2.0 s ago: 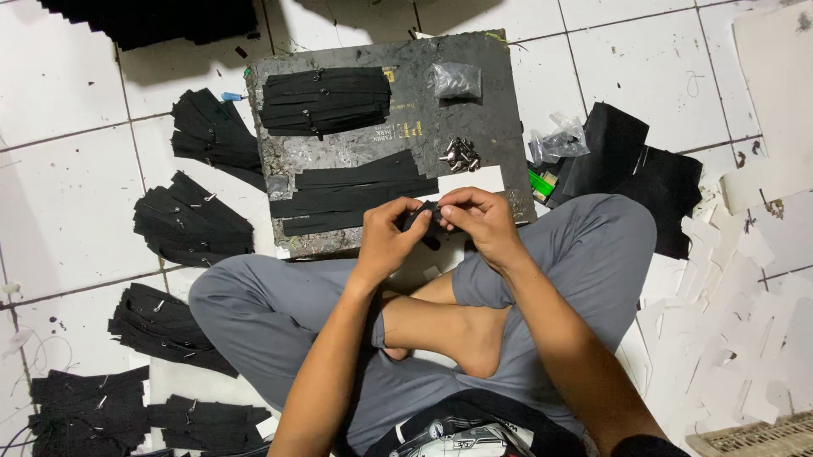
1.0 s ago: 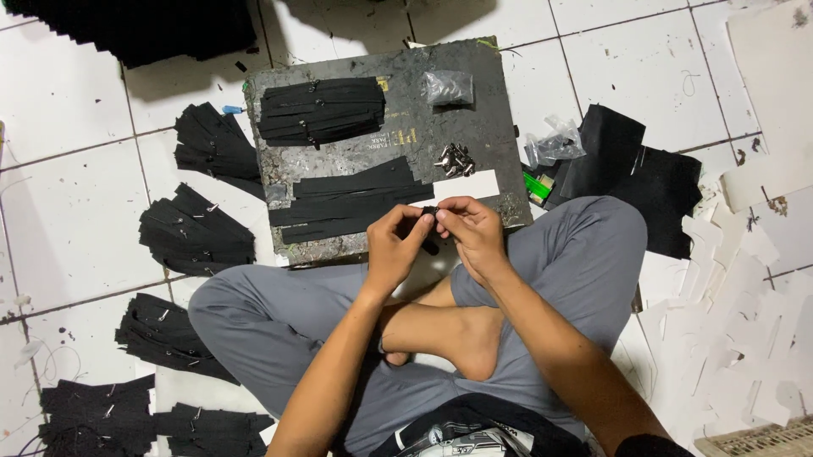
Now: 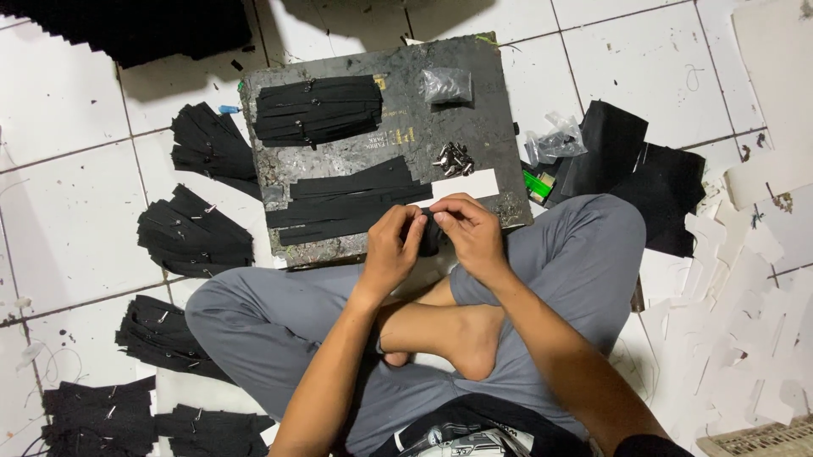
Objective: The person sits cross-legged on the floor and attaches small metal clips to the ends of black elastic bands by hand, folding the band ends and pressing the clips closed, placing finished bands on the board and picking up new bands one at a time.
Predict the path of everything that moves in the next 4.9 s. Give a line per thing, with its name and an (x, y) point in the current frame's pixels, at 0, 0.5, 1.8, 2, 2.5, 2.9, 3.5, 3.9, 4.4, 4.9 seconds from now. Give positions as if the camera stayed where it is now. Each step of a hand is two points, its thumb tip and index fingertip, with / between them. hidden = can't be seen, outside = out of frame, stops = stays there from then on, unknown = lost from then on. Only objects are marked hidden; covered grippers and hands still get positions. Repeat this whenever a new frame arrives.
left hand: (424, 217)/(422, 222) (426, 220)/(425, 226) (429, 224)/(431, 223) (430, 225)/(433, 225) (426, 221)/(427, 219) (433, 223)/(434, 223) (431, 223)/(435, 226) (431, 224)/(436, 226) (433, 225)/(437, 229) (426, 220)/(430, 219)

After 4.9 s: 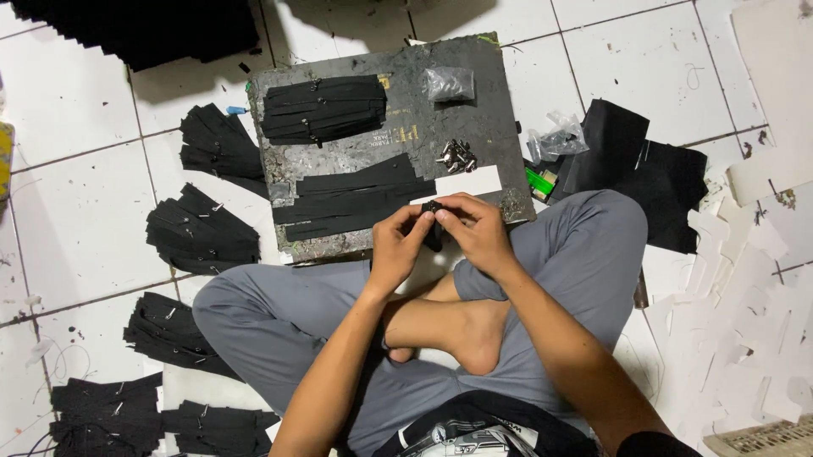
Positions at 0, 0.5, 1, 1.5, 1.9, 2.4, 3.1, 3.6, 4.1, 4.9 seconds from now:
black fabric band: (433, 226) (434, 228) (435, 230) (436, 231) (434, 229) (435, 230) (438, 227) (432, 231) (417, 219) (420, 220)
left hand: (429, 217)/(433, 216) (431, 219)/(435, 218) (432, 224)/(437, 224) (433, 223)/(437, 226) (431, 221)/(435, 222) (430, 216)/(434, 216) (435, 219)/(438, 219) (428, 218)/(430, 213) (394, 205)/(396, 201) (393, 202)/(395, 202)
right hand: (439, 215)/(436, 206) (435, 214)/(435, 207) (437, 218)/(437, 214) (439, 218)/(438, 215) (437, 217)/(436, 210) (433, 214)/(434, 208) (438, 212)/(439, 209) (432, 227)/(434, 223) (433, 229)/(427, 220) (439, 216)/(429, 218)

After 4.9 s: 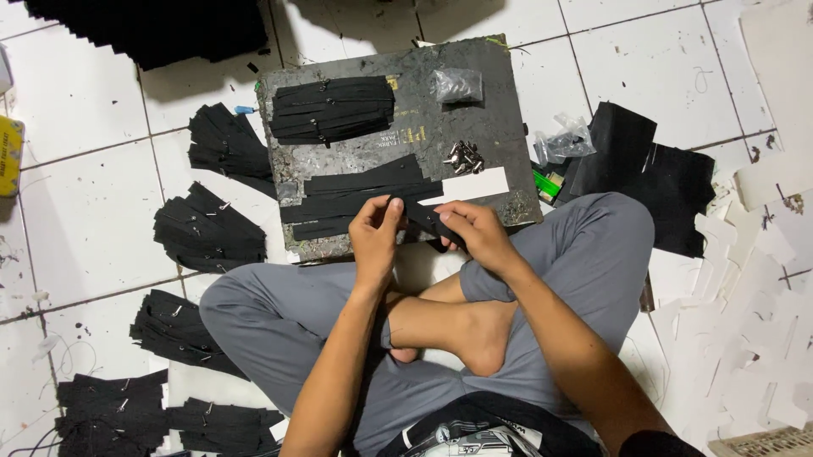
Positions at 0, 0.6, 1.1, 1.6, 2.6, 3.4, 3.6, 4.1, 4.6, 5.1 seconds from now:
black fabric band: (424, 220) (411, 212) (365, 161) hidden hidden hidden hidden hidden hidden hidden
black fabric band: hidden hidden hidden hidden (432, 211) (457, 228) (448, 231) (443, 232) (440, 229) (436, 228)
small metal clip: (433, 222) (430, 216) (369, 164) hidden hidden hidden hidden hidden hidden hidden
left hand: (398, 201)/(399, 201) (389, 199)/(394, 210) (316, 167)/(313, 170) (300, 181)/(293, 168) (407, 220)/(410, 200) (451, 228)/(450, 217) (442, 213)/(442, 210) (434, 217)/(438, 221) (430, 215)/(436, 215) (432, 216)/(433, 215)
right hand: (443, 215)/(433, 218) (438, 211)/(431, 216) (424, 152)/(422, 138) (446, 180)/(440, 169) (455, 212)/(455, 190) (461, 214)/(459, 210) (455, 223)/(453, 219) (446, 221)/(445, 217) (447, 216)/(444, 211) (484, 184)/(485, 168)

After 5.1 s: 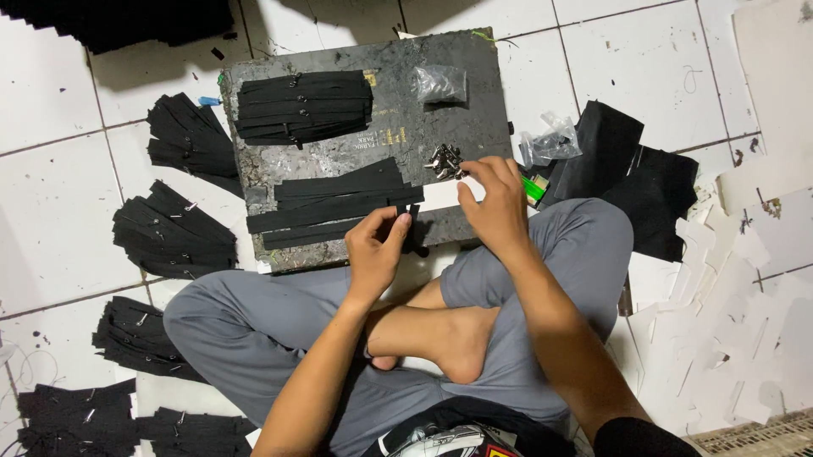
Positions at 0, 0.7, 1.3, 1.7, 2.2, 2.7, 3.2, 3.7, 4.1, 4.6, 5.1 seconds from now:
small metal clip: hidden (449, 190) (436, 216) (429, 217) (430, 223) (429, 225) (426, 221) hidden hidden hidden hidden
left hand: (404, 219)/(406, 217) (402, 218)/(405, 215) (407, 223)/(409, 218) (410, 223)/(413, 220) (419, 227)/(419, 224) (419, 228)/(419, 226) (420, 226)/(420, 226) (417, 224)/(417, 229) (418, 226)/(416, 230) (425, 230)/(424, 228) (425, 228)/(430, 228)
right hand: (459, 185)/(461, 169) (464, 188)/(456, 176) (447, 218)/(438, 202) (442, 219)/(434, 208) (437, 219)/(440, 212) (435, 223)/(433, 213) (430, 224)/(429, 213) (432, 220)/(427, 214) (430, 222)/(422, 219) (427, 223)/(429, 217) (431, 221)/(430, 213)

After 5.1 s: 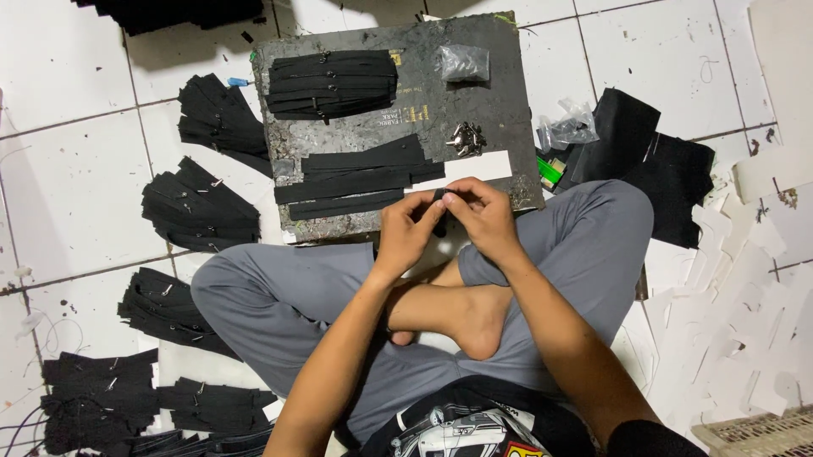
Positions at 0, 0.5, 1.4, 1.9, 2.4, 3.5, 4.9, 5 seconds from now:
left hand: (443, 205)/(447, 205) (443, 208)/(445, 208) (442, 206)/(443, 203) (442, 205)/(443, 205) (439, 205)/(442, 202) (438, 206)/(438, 200) (401, 186)/(415, 182) (411, 188)/(417, 183)
right hand: (447, 199)/(446, 192) (447, 205)/(449, 199) (446, 199)/(443, 188) (443, 199)/(442, 197) (442, 200)/(442, 194) (448, 194)/(447, 192) (438, 208)/(438, 206) (439, 211)/(439, 209)

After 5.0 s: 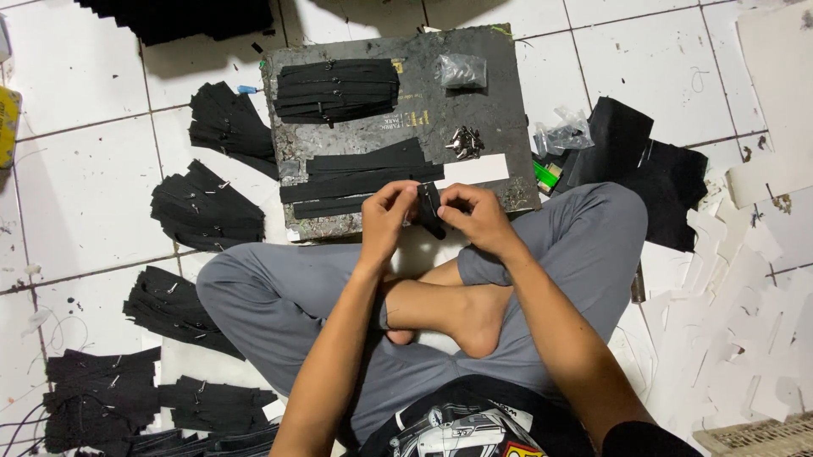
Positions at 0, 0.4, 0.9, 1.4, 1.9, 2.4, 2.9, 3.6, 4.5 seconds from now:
small metal clip: (424, 190) (428, 200) (427, 199) (426, 199) (425, 199) (424, 199) (423, 198) (423, 203) (426, 208)
left hand: (414, 191)/(420, 187) (415, 194)/(419, 195) (419, 196)/(422, 199) (420, 196)/(421, 195) (398, 185)/(402, 187) (418, 193)/(415, 204) (394, 182)/(394, 192) (396, 187)/(398, 182) (383, 181)/(380, 173)
right hand: (441, 214)/(441, 213) (447, 214)/(446, 209) (432, 213)/(435, 210) (433, 210)/(432, 208) (441, 211)/(435, 199) (434, 206)/(432, 200) (443, 209)/(435, 196) (446, 212)/(435, 191) (450, 214)/(441, 189)

